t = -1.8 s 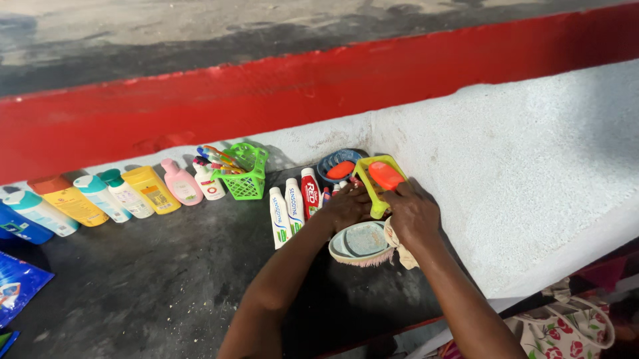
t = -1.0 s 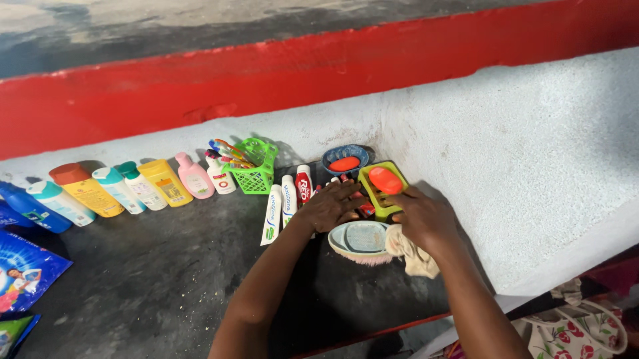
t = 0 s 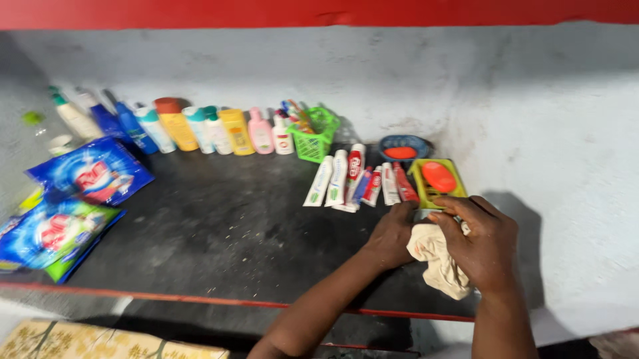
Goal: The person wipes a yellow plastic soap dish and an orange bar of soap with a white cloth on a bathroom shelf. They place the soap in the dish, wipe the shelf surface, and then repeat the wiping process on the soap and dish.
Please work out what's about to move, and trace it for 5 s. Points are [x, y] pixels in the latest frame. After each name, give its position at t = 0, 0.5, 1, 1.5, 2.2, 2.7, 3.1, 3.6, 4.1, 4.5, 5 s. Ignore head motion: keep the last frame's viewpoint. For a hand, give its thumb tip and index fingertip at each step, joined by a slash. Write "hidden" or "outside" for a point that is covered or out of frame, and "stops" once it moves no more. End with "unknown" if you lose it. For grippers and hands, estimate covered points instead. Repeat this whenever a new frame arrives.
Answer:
white cloth: [437, 259] [378, 250] [304, 215] [173, 293] [210, 308] [231, 319] [223, 331] outside outside outside outside
left hand: [429, 244]/[429, 212] [366, 262]/[362, 254] [271, 282]/[267, 266] [193, 330]/[162, 331] [197, 320]/[187, 317] [205, 315]/[200, 312] [204, 326]/[202, 320] outside outside outside outside
right hand: [435, 213]/[441, 198] [379, 268]/[385, 231] [297, 223]/[307, 200] [195, 295]/[179, 285] [232, 319]/[218, 301] [227, 321]/[228, 304] [211, 324]/[211, 307] outside outside outside outside

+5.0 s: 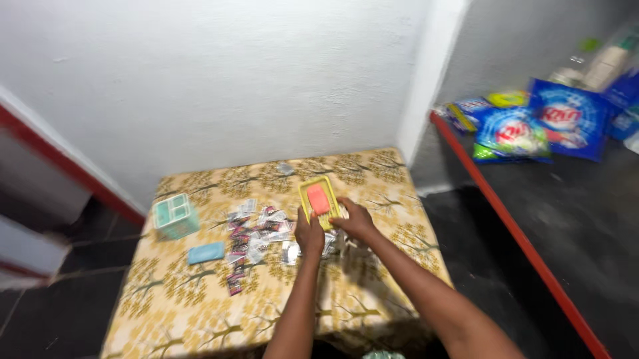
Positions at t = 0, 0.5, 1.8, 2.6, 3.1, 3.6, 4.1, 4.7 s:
white cloth: [349, 249] [457, 260] outside outside outside outside outside outside
yellow perforated soap dish: [319, 201] [507, 219] outside outside stops
pink-orange rectangular soap bar: [318, 198] [480, 204] hidden outside outside outside outside outside
left hand: [313, 213]/[307, 205] [410, 189]/[412, 182] outside outside outside outside outside outside
right hand: [331, 222]/[337, 200] [429, 227]/[448, 198] outside outside outside outside outside outside

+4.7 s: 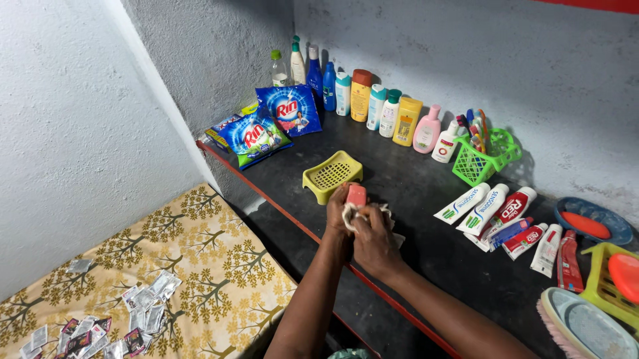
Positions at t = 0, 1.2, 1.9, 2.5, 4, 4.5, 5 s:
white cloth: [361, 214] [352, 204] [367, 202] [365, 193] [388, 213] [399, 208] [385, 207]
pink-orange rectangular soap bar: [356, 197] [345, 214] [357, 211] [353, 200] [370, 199] [376, 203] [362, 207]
left hand: [345, 184]/[355, 185] [334, 179]/[363, 174] [355, 185]/[374, 191] [344, 183]/[365, 182] [359, 189]/[380, 197] [388, 208]/[370, 184] [340, 194]/[299, 154]
right hand: [357, 232]/[355, 227] [342, 228]/[346, 197] [356, 227]/[372, 190] [353, 216]/[367, 187] [384, 196]/[385, 191] [394, 193]/[406, 184] [376, 193]/[392, 184]

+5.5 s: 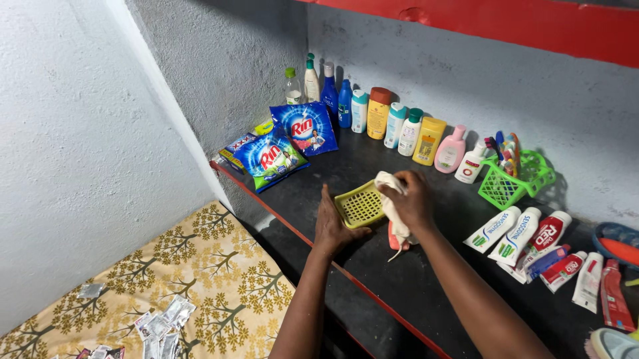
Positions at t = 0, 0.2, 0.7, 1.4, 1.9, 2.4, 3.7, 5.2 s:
white cloth: [394, 206] [368, 187] [373, 221] [356, 199] [366, 205] [357, 193] [405, 198] [378, 193]
left hand: [369, 232]/[324, 184] [367, 229]/[335, 190] [368, 229]/[336, 197] stops
right hand: [379, 188]/[396, 179] [365, 202]/[370, 186] [358, 214]/[347, 210] [359, 206]/[353, 196] [379, 211]/[368, 208] [368, 218]/[354, 200] [392, 173]/[393, 169] [382, 198]/[377, 183]

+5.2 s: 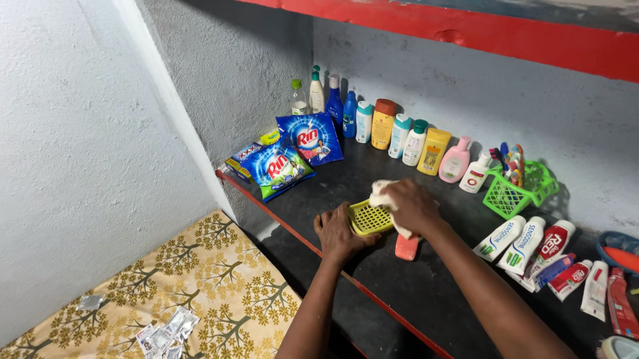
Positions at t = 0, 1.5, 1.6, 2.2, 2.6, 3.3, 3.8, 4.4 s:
white cloth: [386, 202] [403, 230] [383, 222] [388, 238] [392, 207] [380, 236] [405, 204] [376, 194]
right hand: [390, 207]/[385, 192] [393, 221]/[383, 214] [386, 215]/[377, 204] [369, 230]/[362, 220] [392, 201]/[379, 196] [378, 224]/[368, 212] [408, 220]/[400, 215] [384, 201]/[374, 195]

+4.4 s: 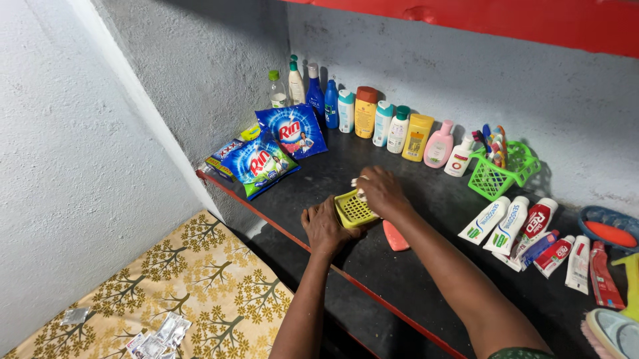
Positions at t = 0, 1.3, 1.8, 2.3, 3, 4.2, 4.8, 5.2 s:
white cloth: [360, 186] [361, 229] [391, 208] [351, 195] [382, 189] [400, 193] [418, 191] [370, 199]
yellow perforated soap dish: [356, 207] [365, 196] [356, 202] [358, 196] [354, 200] [354, 193] [364, 193] [347, 186]
left hand: [361, 234]/[333, 197] [362, 228]/[332, 194] [356, 213]/[337, 200] [341, 218]/[331, 200] [337, 218]/[331, 201] [348, 203]/[332, 194] [364, 206]/[364, 194] [358, 209]/[355, 188]
right hand: [368, 192]/[358, 188] [362, 225]/[351, 214] [391, 196]/[385, 183] [361, 205]/[351, 193] [387, 194]/[377, 184] [401, 182]/[409, 159] [419, 181]/[418, 163] [379, 208]/[371, 187]

